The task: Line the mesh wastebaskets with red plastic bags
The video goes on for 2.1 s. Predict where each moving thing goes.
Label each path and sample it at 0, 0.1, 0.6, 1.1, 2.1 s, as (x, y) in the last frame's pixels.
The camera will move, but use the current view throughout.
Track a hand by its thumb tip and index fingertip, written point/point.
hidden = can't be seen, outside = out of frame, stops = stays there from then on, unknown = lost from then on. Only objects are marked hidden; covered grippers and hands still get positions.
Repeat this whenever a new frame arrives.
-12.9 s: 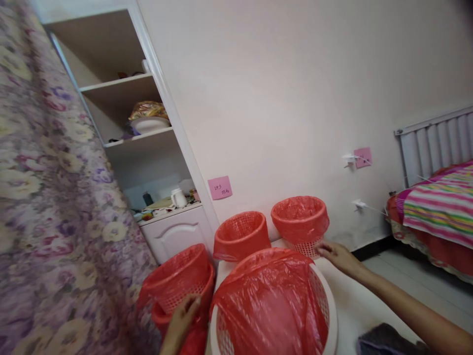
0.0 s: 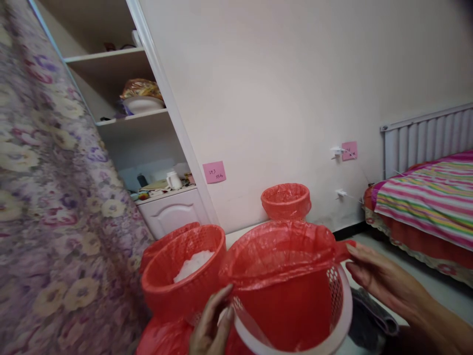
red plastic bag: (282, 281) (279, 274) (272, 265) (265, 262) (239, 259)
left hand: (235, 306)/(228, 289) (232, 290)/(230, 275) (215, 247)/(212, 243) (206, 227)/(200, 226) (175, 225)/(164, 225)
right hand: (344, 250)/(342, 247) (333, 236)/(330, 239) (303, 195)/(306, 201) (263, 189)/(269, 196) (246, 187)/(253, 192)

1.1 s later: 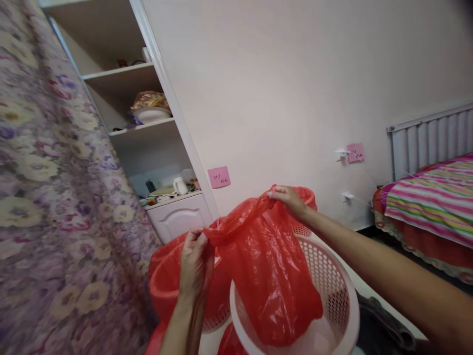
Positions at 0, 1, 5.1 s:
red plastic bag: (269, 268) (243, 266) outside
red plastic bag: (230, 342) (230, 342) outside
left hand: (211, 233)/(205, 232) (181, 232)/(171, 231) outside
right hand: (267, 194)/(273, 201) (249, 193)/(257, 197) outside

